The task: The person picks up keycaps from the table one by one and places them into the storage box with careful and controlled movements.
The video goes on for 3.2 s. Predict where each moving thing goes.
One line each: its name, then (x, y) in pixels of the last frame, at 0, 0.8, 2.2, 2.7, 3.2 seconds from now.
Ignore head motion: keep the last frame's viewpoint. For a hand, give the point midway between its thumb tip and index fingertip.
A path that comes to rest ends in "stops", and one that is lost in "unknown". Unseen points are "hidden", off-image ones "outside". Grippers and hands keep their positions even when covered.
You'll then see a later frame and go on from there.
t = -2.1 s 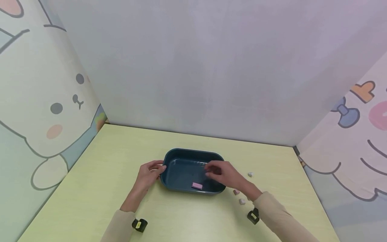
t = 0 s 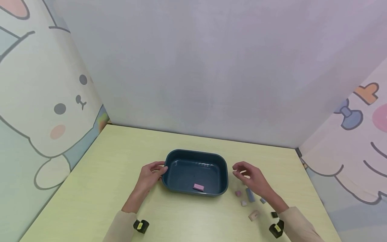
right hand: (235, 173) (242, 176) (246, 183) stops

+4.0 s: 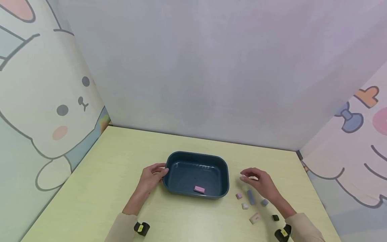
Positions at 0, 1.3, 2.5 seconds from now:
small white keycap: (242, 177) (232, 167) (219, 165)
right hand: (244, 178) (231, 168) (218, 167)

